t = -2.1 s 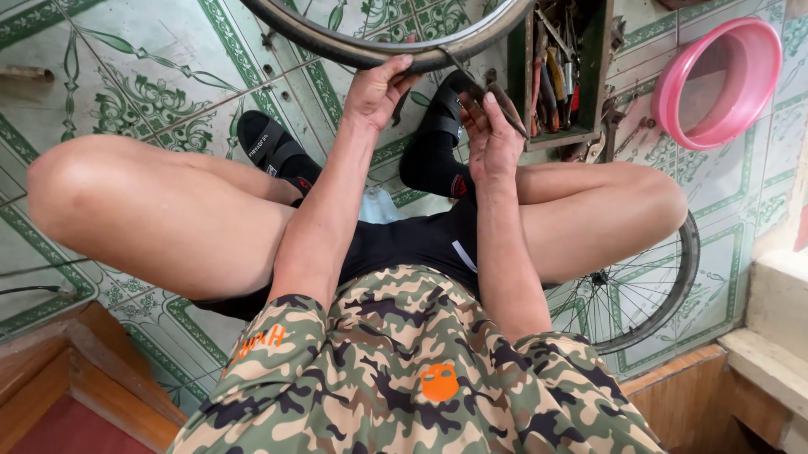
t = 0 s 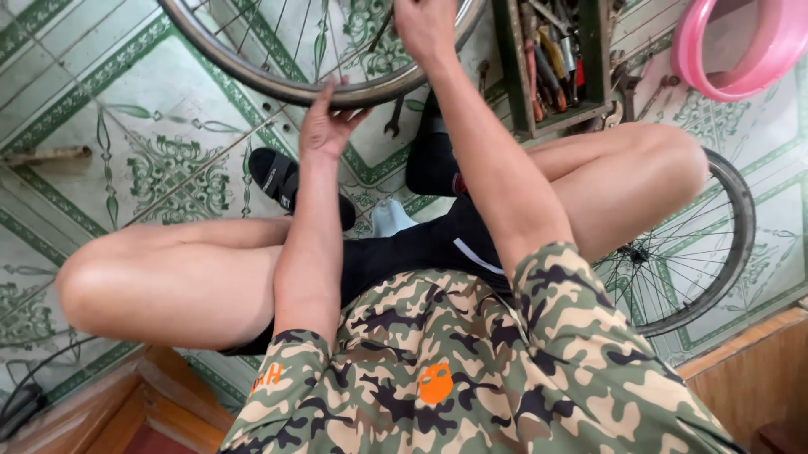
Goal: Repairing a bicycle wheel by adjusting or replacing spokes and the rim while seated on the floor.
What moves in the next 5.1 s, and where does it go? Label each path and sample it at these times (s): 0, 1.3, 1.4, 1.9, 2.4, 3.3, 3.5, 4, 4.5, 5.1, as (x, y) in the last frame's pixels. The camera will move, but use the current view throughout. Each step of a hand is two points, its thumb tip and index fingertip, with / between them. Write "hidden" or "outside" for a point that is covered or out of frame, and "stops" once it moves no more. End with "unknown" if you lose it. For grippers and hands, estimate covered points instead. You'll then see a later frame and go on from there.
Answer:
silver-rimmed bicycle wheel with sprocket: (322, 32) (349, 50) (348, 51) (349, 62) (342, 68) outside outside outside outside outside
long metal tire lever: hidden (456, 93) (456, 93) (440, 93) (434, 106) (402, 72) (384, 37) (381, 64) (374, 79) (393, 9)
left hand: (329, 83)/(339, 78) (369, 84)/(369, 72) (370, 84)/(368, 71) (374, 89)/(369, 71) (370, 88)/(370, 69) (364, 82)/(370, 73) (357, 90)/(362, 87) (340, 84)/(351, 81) (344, 86)/(355, 87) (358, 56)/(367, 58)

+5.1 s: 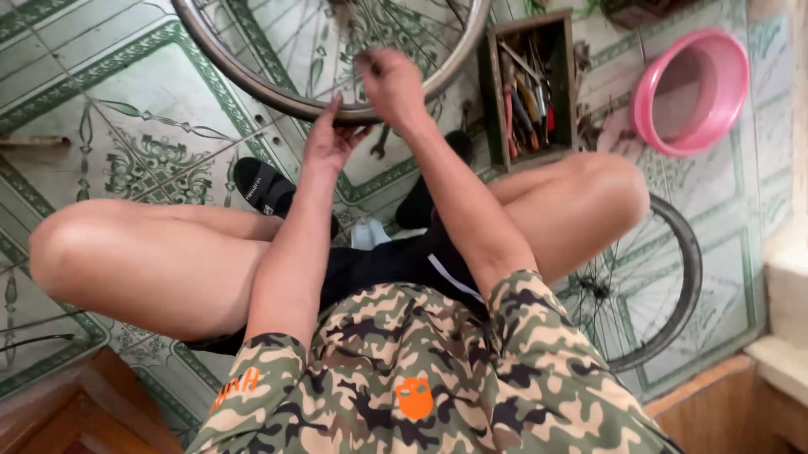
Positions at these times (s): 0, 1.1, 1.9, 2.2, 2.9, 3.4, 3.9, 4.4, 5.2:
silver-rimmed bicycle wheel with sprocket: (331, 32) (337, 56) (348, 67) (361, 71) (359, 74) (340, 47) (348, 56) (350, 59) outside
long metal tire lever: (366, 63) (413, 56) (377, 132) (376, 152) (377, 104) (383, 73) (378, 53) (330, 80) (339, 94)
left hand: (333, 100)/(343, 102) (332, 100)/(342, 102) (336, 110)/(338, 99) (337, 110)/(337, 95) (336, 107)/(339, 93) (339, 107)/(341, 96) (339, 103)/(345, 96) (340, 111)/(348, 103) (325, 126)/(332, 119)
right hand: (362, 57)/(367, 52) (415, 45)/(416, 52) (375, 138)/(372, 121) (370, 154)/(364, 133) (366, 103)/(369, 96) (374, 57)/(378, 67) (358, 71)/(360, 68) (351, 74)/(353, 71) (341, 90)/(343, 90)

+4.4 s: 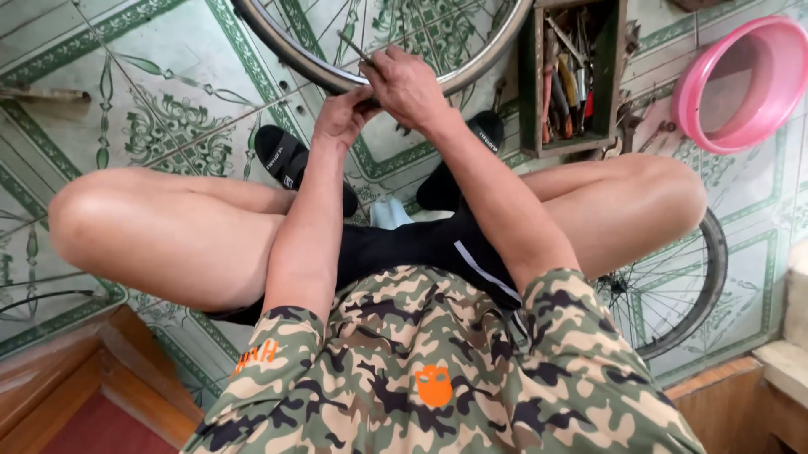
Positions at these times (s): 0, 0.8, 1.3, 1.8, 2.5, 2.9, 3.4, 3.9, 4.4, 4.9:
silver-rimmed bicycle wheel with sprocket: (381, 28) outside outside outside (361, 54) (379, 38) (370, 30) (360, 21) outside (363, 55)
long metal tire lever: (361, 52) (369, 68) (424, 46) (361, 75) (444, 47) (479, 39) (497, 46) (473, 50) (486, 53) (473, 93)
left hand: (367, 85)/(375, 76) (350, 100)/(358, 93) (355, 102)/(363, 91) (359, 101)/(367, 91) (357, 109)/(364, 97) (350, 97)/(356, 90) (320, 88)/(329, 88) (357, 101)/(368, 97) (346, 97)/(354, 96) (385, 100)/(392, 88)
right hand: (385, 47)/(387, 43) (372, 64)/(374, 63) (401, 48)/(400, 61) (378, 60)/(386, 59) (455, 18)/(453, 27) (458, 30)/(456, 44) (477, 39)/(474, 40) (455, 52)/(455, 54) (470, 46)/(467, 44) (456, 89)/(456, 83)

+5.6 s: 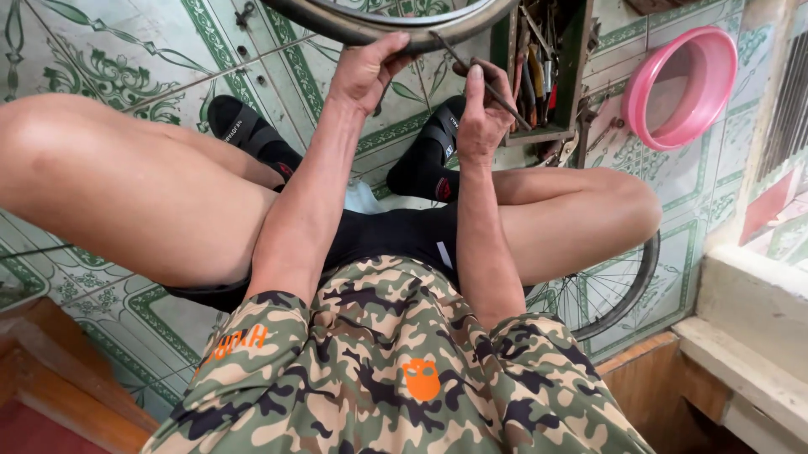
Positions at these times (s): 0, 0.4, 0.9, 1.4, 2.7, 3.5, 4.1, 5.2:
silver-rimmed bicycle wheel with sprocket: (391, 13) (398, 17) (380, 20) (355, 5) outside outside outside (357, 3)
long metal tire lever: (482, 81) (477, 72) (470, 24) (420, 19) (427, 14) (411, 25) (438, 30) (474, 73)
second dark metal tire lever: (381, 93) (386, 90) (379, 95) hidden (380, 102) (375, 110) hidden (375, 105)
left hand: (402, 39)/(407, 23) (402, 30)/(407, 18) (390, 47)/(393, 32) (363, 54)/(376, 55) (353, 65)/(365, 64) (356, 71)/(366, 75) (334, 62)/(340, 64) (361, 68)/(369, 67)
right hand: (477, 71)/(473, 63) (469, 63)/(473, 49) (449, 20)/(449, 21) (403, 12)/(413, 20) (404, 12)/(409, 20) (395, 19)/(403, 22) (424, 40)/(429, 36) (457, 63)/(457, 53)

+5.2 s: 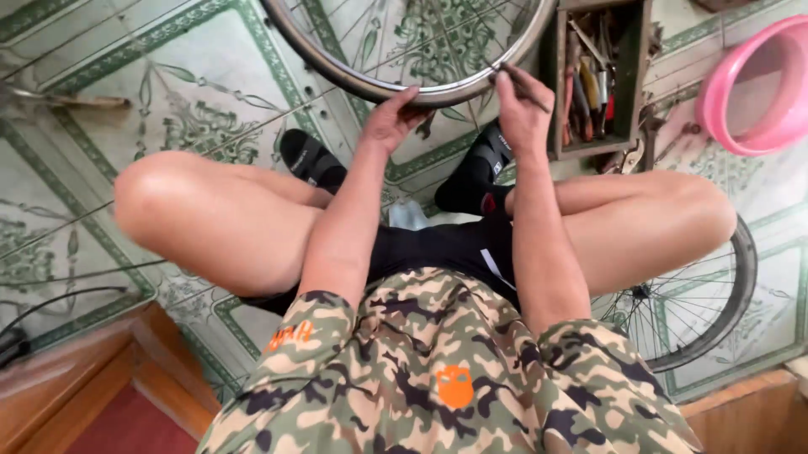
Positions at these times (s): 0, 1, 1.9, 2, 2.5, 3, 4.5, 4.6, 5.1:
silver-rimmed bicycle wheel with sprocket: (410, 32) (410, 25) outside outside outside outside outside outside outside
long metal tire lever: (520, 86) (471, 113) (460, 103) (450, 108) (415, 57) (428, 41) (431, 46) (450, 47) (427, 36)
right hand: (503, 77)/(504, 68) (457, 107)/(459, 90) (444, 100)/(448, 94) (438, 99)/(445, 95) (414, 51)/(430, 58) (423, 40)/(437, 52) (420, 55)/(435, 53) (429, 53)/(444, 52) (418, 46)/(433, 52)

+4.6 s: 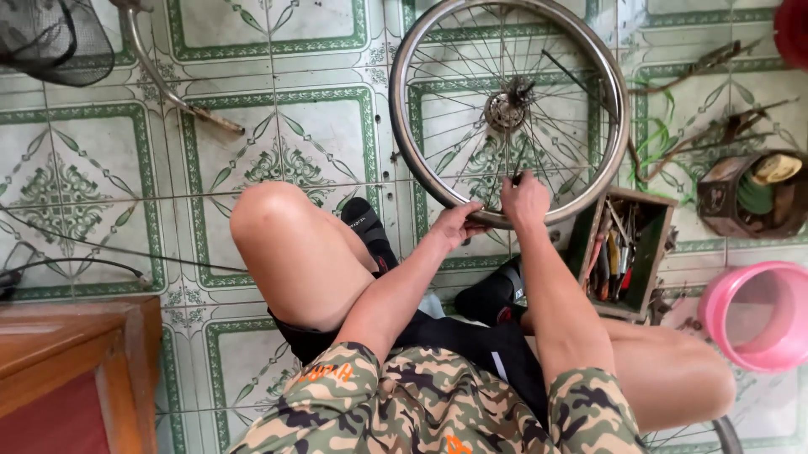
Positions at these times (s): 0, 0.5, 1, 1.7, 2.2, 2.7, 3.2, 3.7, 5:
silver-rimmed bicycle wheel with sprocket: (509, 108) (503, 106) (508, 108) (507, 108) (504, 113) (506, 107) (517, 109) (496, 164) (484, 159)
long metal tire lever: (516, 178) (501, 165) (484, 177) (472, 166) (509, 172) (526, 167) (549, 162) (548, 205) (519, 236)
left hand: (477, 202)/(484, 207) (479, 202)/(486, 207) (479, 204)/(485, 206) (473, 203)/(480, 208) (472, 201)/(482, 206) (473, 205)/(479, 210) (475, 202)/(482, 203) (466, 192)/(475, 192) (485, 198)/(495, 192)
right hand: (498, 177)/(509, 180) (493, 169)/(502, 177) (489, 170)/(495, 177) (482, 171)/(489, 177) (498, 171)/(504, 178) (507, 168)/(512, 171) (536, 162)/(533, 169) (535, 194)/(534, 189) (511, 228)/(520, 219)

